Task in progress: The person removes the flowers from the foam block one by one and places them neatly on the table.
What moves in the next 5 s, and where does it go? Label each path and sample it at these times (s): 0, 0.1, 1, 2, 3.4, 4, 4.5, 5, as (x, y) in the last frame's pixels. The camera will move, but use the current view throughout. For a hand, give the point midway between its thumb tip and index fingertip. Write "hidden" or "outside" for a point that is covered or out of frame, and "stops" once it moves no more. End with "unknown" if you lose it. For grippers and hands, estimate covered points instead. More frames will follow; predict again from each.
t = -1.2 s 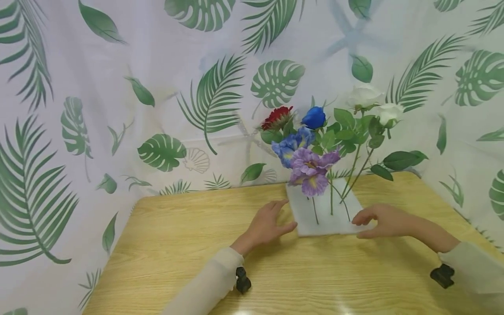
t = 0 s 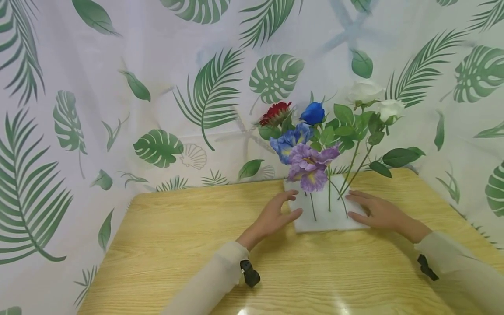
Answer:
blue iris flower: (287, 144) (287, 144) (287, 144) (286, 145) (277, 138) (277, 138) (275, 140) (266, 142)
left hand: (303, 196) (306, 197) (311, 193) (314, 192) (303, 183) (301, 186) (296, 187) (287, 187)

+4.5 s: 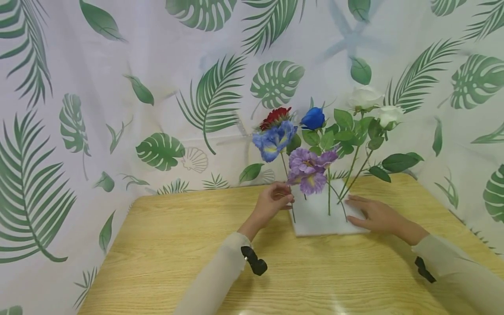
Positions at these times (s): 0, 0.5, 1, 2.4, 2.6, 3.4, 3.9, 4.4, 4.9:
blue iris flower: (276, 144) (266, 145) (251, 145) (191, 153) (184, 156) (161, 170) (162, 182) (166, 186) (169, 188)
left hand: (296, 191) (287, 191) (269, 190) (207, 200) (198, 202) (179, 211) (177, 218) (178, 223) (180, 224)

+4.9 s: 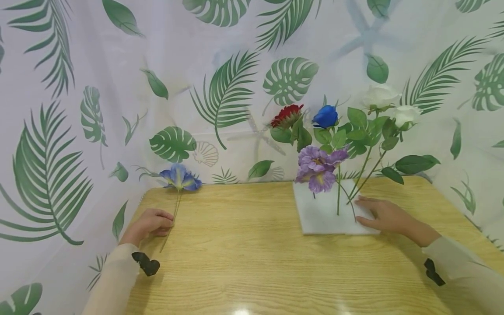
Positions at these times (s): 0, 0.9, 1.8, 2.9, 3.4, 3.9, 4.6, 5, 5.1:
left hand: (189, 217) (189, 216) (187, 206) (307, 190) (330, 193) (347, 197) (351, 194) stops

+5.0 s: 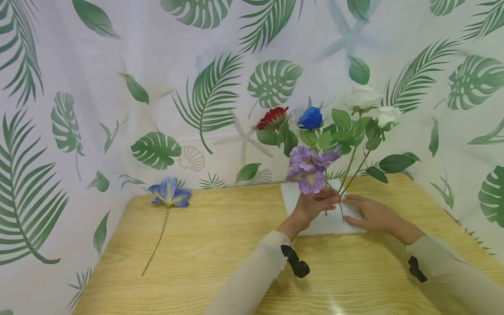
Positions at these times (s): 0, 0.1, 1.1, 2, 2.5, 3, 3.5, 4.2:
purple iris flower: (310, 169) (310, 168) (304, 157) (293, 145) (300, 137) (283, 135) (254, 136) (217, 145)
left hand: (339, 193) (339, 192) (335, 192) (321, 184) (311, 184) (293, 183) (264, 182) (230, 188)

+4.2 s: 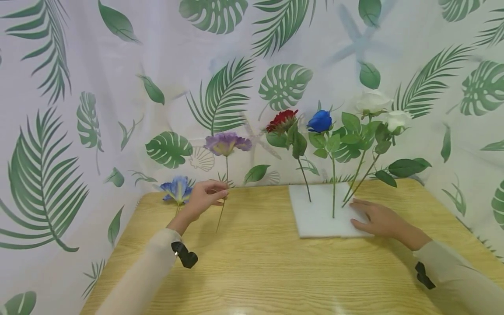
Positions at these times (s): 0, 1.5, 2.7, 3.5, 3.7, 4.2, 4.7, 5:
purple iris flower: (227, 145) (203, 176) (195, 184) (195, 186) (197, 186) stops
left hand: (239, 188) (208, 208) (203, 215) (202, 216) (202, 216) (202, 216) (203, 215) (203, 211)

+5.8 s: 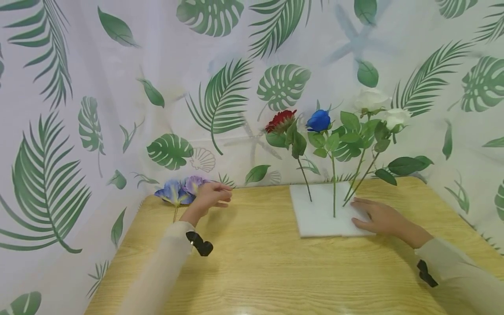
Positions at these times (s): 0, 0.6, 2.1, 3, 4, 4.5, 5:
red flower with green leaves: (287, 134) (287, 134) (286, 136) (281, 136) (277, 138) stops
left hand: (242, 189) (284, 174) (308, 172) (306, 170) stops

